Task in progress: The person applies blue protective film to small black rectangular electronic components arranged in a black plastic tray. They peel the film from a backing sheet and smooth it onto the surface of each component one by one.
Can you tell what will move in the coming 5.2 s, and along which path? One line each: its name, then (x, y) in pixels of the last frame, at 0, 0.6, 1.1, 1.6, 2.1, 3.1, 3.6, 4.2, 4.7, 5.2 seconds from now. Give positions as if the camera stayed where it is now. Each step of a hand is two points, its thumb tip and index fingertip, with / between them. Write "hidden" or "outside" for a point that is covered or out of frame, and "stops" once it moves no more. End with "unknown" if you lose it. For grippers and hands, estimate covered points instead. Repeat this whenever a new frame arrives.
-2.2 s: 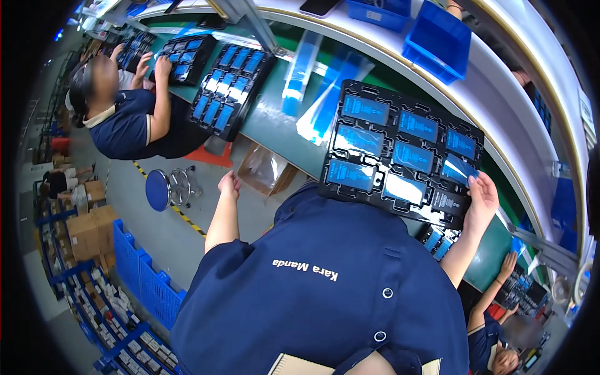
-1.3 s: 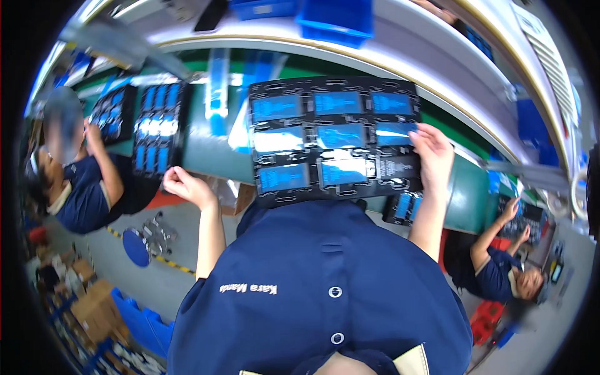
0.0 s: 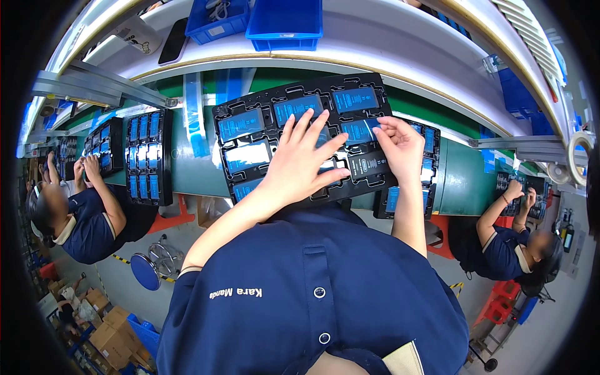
clear backing strip with blue films: (226, 101) (226, 101) (217, 110) (260, 136) (265, 130) (274, 144) (282, 138) (284, 137) stops
blue protective film piece: hidden hidden hidden hidden (301, 176) (355, 165) (370, 162) stops
left hand: (341, 167)/(339, 133) (230, 167)/(229, 147) (221, 145)/(215, 143) (272, 179)/(272, 167) (286, 179)/(291, 158) (251, 179)/(272, 171) (241, 166)/(267, 162) stops
right hand: (375, 131)/(380, 117) (397, 123)/(400, 118) (394, 121)/(396, 117) (282, 182)/(274, 151) (304, 188)/(303, 169) (377, 166)/(376, 155) (387, 164)/(389, 149) (390, 164)/(393, 153) (386, 164)/(389, 151) (384, 164)/(388, 151)

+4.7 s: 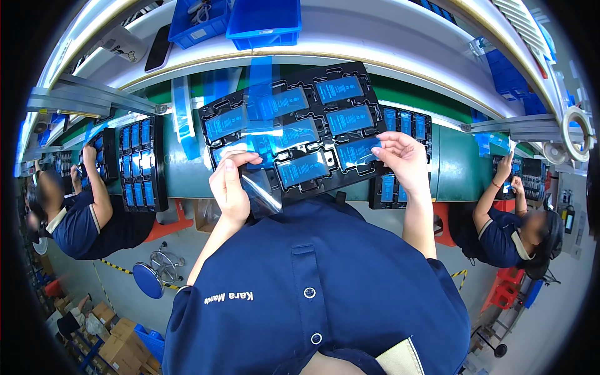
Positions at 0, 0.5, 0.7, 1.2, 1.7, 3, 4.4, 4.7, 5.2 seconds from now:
clear backing strip with blue films: (261, 124) (260, 124) (261, 124) (260, 123) (261, 124) (260, 123) (260, 121) (252, 123) (219, 96)
blue protective film piece: (359, 151) (358, 150) (357, 151) (353, 152) (362, 152) (346, 173) (359, 151) stops
left hand: (228, 162)/(253, 159) (229, 161)/(253, 159) (230, 160)/(254, 159) (231, 160)/(253, 158) (231, 160)/(254, 158) (231, 158)/(254, 158) (232, 157)/(255, 157) (233, 164)/(248, 158) (223, 166)/(202, 152)
right hand: (374, 151)/(377, 138) (373, 152)/(375, 138) (373, 151)/(375, 139) (367, 152)/(368, 141) (378, 151)/(379, 140) (361, 187)/(358, 178) (374, 150)/(374, 139) (374, 154)/(376, 132) (378, 127)/(383, 120)

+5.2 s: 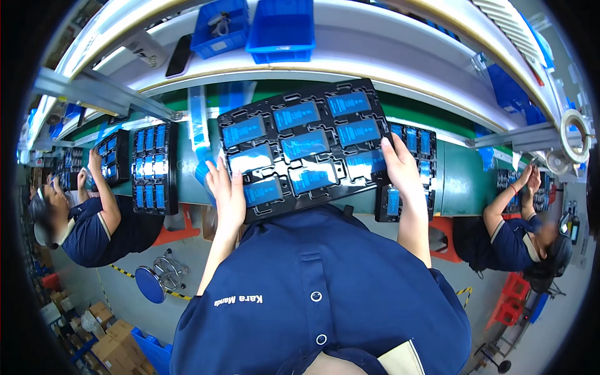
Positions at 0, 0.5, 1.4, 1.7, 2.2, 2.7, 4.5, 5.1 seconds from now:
black plastic tray of components: (303, 145) (317, 154) (428, 180) (412, 174) (403, 169) (404, 167) (373, 186) (373, 186)
blue protective film piece: (358, 132) (376, 146) (448, 174) (428, 171) (420, 170) (421, 167) hidden hidden
clear backing strip with blue films: (219, 131) (219, 131) (219, 131) (219, 131) (219, 131) (219, 131) (222, 169) (236, 166)
blue protective film piece: (365, 163) (380, 181) (452, 213) (432, 203) (418, 201) (420, 199) hidden hidden
blue protective film piece: hidden hidden hidden hidden hidden hidden (244, 202) (276, 188)
left hand: (237, 173)/(217, 159) (247, 174)/(230, 150) unknown
right hand: (384, 140)/(389, 134) (402, 174)/(404, 160) (430, 233)/(432, 221) (410, 212)/(414, 205) (395, 205)/(386, 216) (395, 205)/(400, 221) (259, 199)/(254, 192) (285, 185)/(289, 170)

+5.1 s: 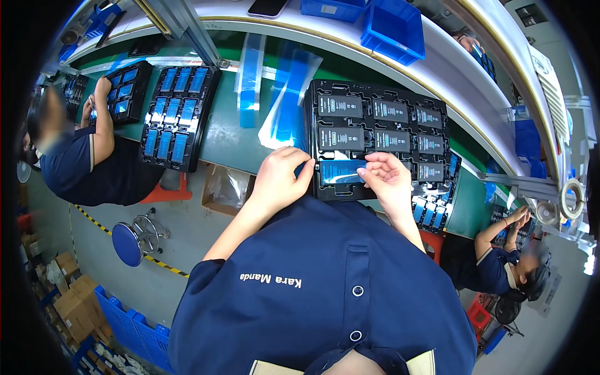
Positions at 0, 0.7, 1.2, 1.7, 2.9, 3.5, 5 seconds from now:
clear backing strip with blue films: (292, 136) (298, 134) (305, 133) (324, 134) (254, 179) (301, 179) (315, 175)
left hand: (310, 162)/(307, 161) (310, 166)/(306, 163) (320, 173)/(306, 164) (307, 176)/(317, 172) (279, 162)/(275, 157) (306, 172)/(299, 167) (307, 169)/(300, 177)
right hand: (360, 172)/(366, 158) (357, 174)/(361, 163) (355, 174)/(360, 164) (342, 167)/(348, 135) (366, 132)/(365, 122) (356, 138)/(358, 128) (330, 160)/(326, 131)

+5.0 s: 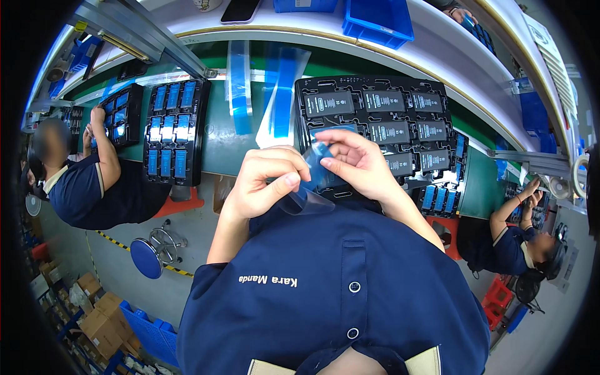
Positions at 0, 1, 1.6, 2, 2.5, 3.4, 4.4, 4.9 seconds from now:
clear backing strip with blue films: (307, 183) (298, 191) hidden hidden hidden hidden hidden hidden
blue protective film piece: (317, 159) (308, 159) (334, 92) (332, 98) (335, 101) (331, 105) stops
left hand: (298, 179)/(294, 185) (295, 144)/(297, 149) (212, 211)/(214, 208) (207, 203)/(208, 201) (206, 198)/(205, 196) (320, 129)/(300, 104) (317, 131)/(312, 110) (283, 138)/(279, 116)
right hand: (324, 163)/(318, 132) (318, 168)/(315, 163) (356, 96)/(355, 88) (353, 97)/(354, 85) (354, 100)/(356, 88) (349, 101)/(352, 91) (347, 103)/(351, 93) (354, 106)/(356, 87)

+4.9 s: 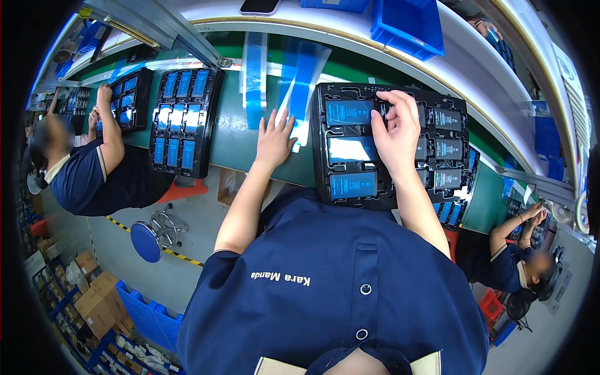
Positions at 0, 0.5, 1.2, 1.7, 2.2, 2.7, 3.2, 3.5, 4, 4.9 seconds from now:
clear backing strip with blue films: (302, 89) (299, 97) (319, 116) (339, 113) (353, 109) (360, 106) (366, 109) (367, 110) (395, 122) (362, 130)
blue protective film piece: hidden hidden (335, 143) (397, 118) (404, 112) (402, 114) (401, 113) (400, 114) (409, 114) (409, 114)
left hand: (295, 135)/(293, 112) (294, 118)/(284, 110) (322, 153)/(322, 137) (289, 144)/(301, 138) (304, 132)/(313, 133) (309, 133)/(316, 133) (313, 133)/(321, 134) (315, 135)/(320, 132) (340, 160)/(351, 143) (341, 172)/(332, 163)
right hand: (375, 115)/(380, 97) (366, 115)/(373, 104) (343, 145)/(339, 136) (413, 125)/(414, 117) (422, 113)/(423, 102) (419, 116)/(422, 106) (418, 115)/(420, 106) (417, 115)/(419, 106) (387, 141)/(394, 107) (402, 164)/(400, 156)

